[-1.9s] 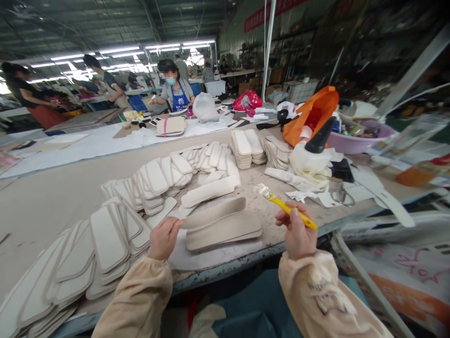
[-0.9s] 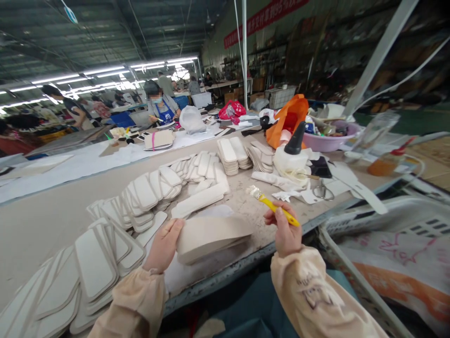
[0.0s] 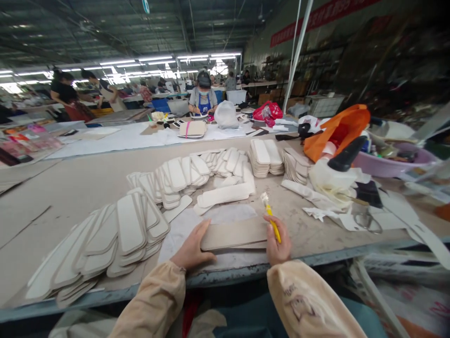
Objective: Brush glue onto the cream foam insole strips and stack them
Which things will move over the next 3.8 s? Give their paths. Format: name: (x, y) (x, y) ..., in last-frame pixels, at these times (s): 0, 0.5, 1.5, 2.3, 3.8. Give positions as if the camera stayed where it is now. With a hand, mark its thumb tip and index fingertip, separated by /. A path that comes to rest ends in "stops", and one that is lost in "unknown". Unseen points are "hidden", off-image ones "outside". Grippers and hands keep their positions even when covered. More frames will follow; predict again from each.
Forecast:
yellow-handled glue brush: (271, 216) (272, 212) (247, 227) (227, 237) (296, 224)
left hand: (215, 258)/(210, 221) (214, 256)/(207, 220) (211, 252)/(204, 218) (211, 253)/(203, 218) (211, 249)/(206, 222)
right hand: (270, 228)/(267, 219) (274, 222)/(274, 214) (248, 222)/(248, 230) (229, 230)/(229, 235) (300, 220)/(292, 227)

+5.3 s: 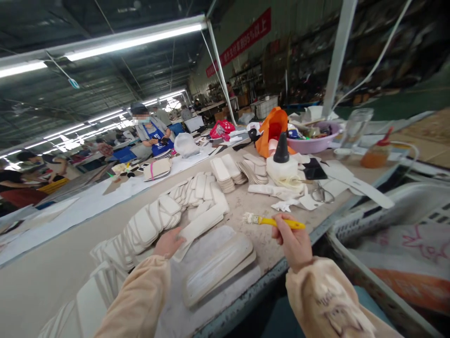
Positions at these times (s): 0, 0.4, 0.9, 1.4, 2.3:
yellow-handled glue brush: (272, 222) (270, 223) (275, 216) (258, 224) (241, 224)
cream foam insole strip: (200, 223) (201, 222) (193, 227) (218, 264) (215, 268)
left hand: (183, 238)/(183, 228) (183, 236)/(182, 228) (169, 237)/(169, 234) (181, 279)/(184, 272) (188, 288)/(185, 280)
right hand: (278, 217)/(274, 220) (275, 218)/(272, 222) (270, 223)/(266, 218) (249, 238)/(256, 237) (236, 234)/(236, 234)

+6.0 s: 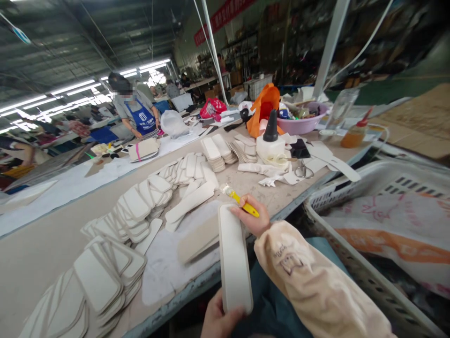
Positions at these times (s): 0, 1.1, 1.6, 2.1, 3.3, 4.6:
yellow-handled glue brush: (240, 201) (242, 203) (241, 203) (242, 202) (237, 210) (233, 216)
beige rounded backing piece: (235, 259) (237, 260) (238, 263) (239, 262) (247, 273) (244, 282)
cream foam insole strip: (235, 257) (237, 258) (238, 261) (240, 260) (249, 271) (243, 281)
left hand: (245, 309)/(242, 295) (241, 299)/(243, 292) (243, 299)/(246, 292) (243, 297)/(247, 294) (254, 296)/(251, 282) (243, 287)/(250, 281)
right hand: (232, 210)/(243, 210) (234, 211)/(243, 209) (234, 211)/(243, 210) (236, 210)/(245, 210) (231, 219)/(240, 216) (227, 226)/(237, 223)

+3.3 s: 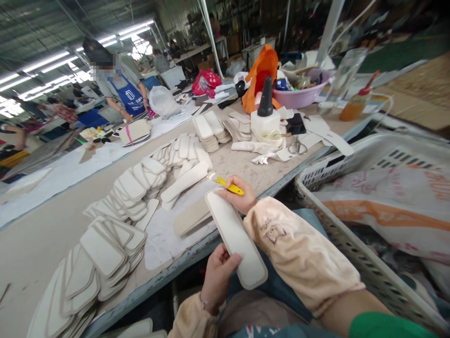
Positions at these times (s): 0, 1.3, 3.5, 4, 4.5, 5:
yellow-handled glue brush: (225, 184) (221, 190) (212, 196) (199, 207) (185, 215) (225, 186)
cream foam insole strip: (235, 237) (229, 244) hidden hidden hidden hidden
left hand: (239, 256)/(238, 246) (229, 249)/(237, 245) unknown
right hand: (219, 193)/(228, 189) (215, 199)/(225, 196) (212, 195)/(214, 197) (198, 204)/(201, 208) (184, 212)/(187, 215) (222, 183)/(226, 186)

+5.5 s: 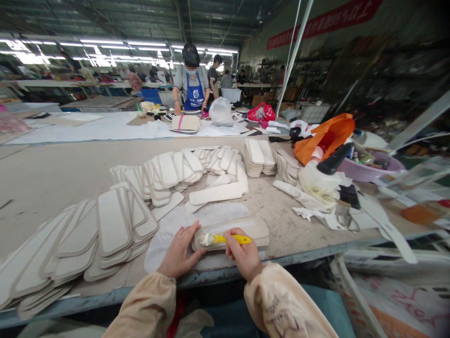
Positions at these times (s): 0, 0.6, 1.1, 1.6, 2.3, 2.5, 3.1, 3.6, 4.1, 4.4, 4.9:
yellow-handled glue brush: (225, 239) (280, 230) (248, 242) (228, 241) (234, 235) (225, 237) (279, 226) (271, 234) (259, 237) (299, 226) (303, 222)
left hand: (203, 249)/(199, 222) (202, 249)/(202, 225) (202, 249)/(199, 223) (204, 251)/(197, 221) (203, 250)/(197, 221) (203, 250)/(197, 221) (202, 247)/(198, 222) (202, 247)/(198, 222) (202, 247)/(199, 222) (199, 245)/(197, 222) (205, 201)/(206, 193)
right hand: (229, 233)/(227, 239) (280, 225)/(277, 230) (246, 245)/(242, 246) (232, 235)/(230, 239) (232, 231)/(230, 235) (229, 232)/(226, 235) (281, 222)/(276, 225) (274, 228)/(270, 234) (259, 233)/(254, 237) (304, 222)/(294, 226) (311, 220)/(299, 220)

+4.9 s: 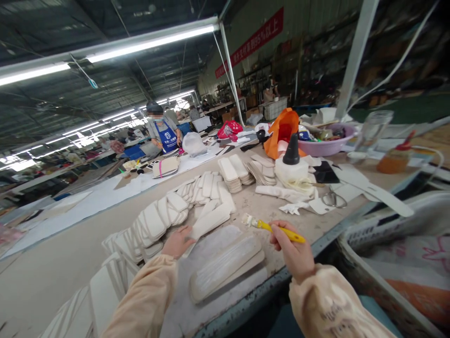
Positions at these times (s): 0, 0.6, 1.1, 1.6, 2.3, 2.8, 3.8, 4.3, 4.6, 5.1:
yellow-handled glue brush: (272, 229) (274, 226) (269, 229) (267, 227) (266, 223) (257, 225) (249, 222) (249, 223) (247, 223) (231, 253)
cream foam insole strip: (208, 222) (210, 221) (204, 222) (207, 222) (223, 247) (226, 261) (224, 265) stops
left hand: (194, 239)/(193, 230) (194, 237)/(194, 229) (191, 239)/(193, 238) (180, 238)/(179, 231) (188, 260)/(192, 263) (195, 274)/(195, 268) (195, 276)/(195, 266) (195, 281)/(195, 273) (196, 279)/(195, 272) (197, 277)/(195, 274)

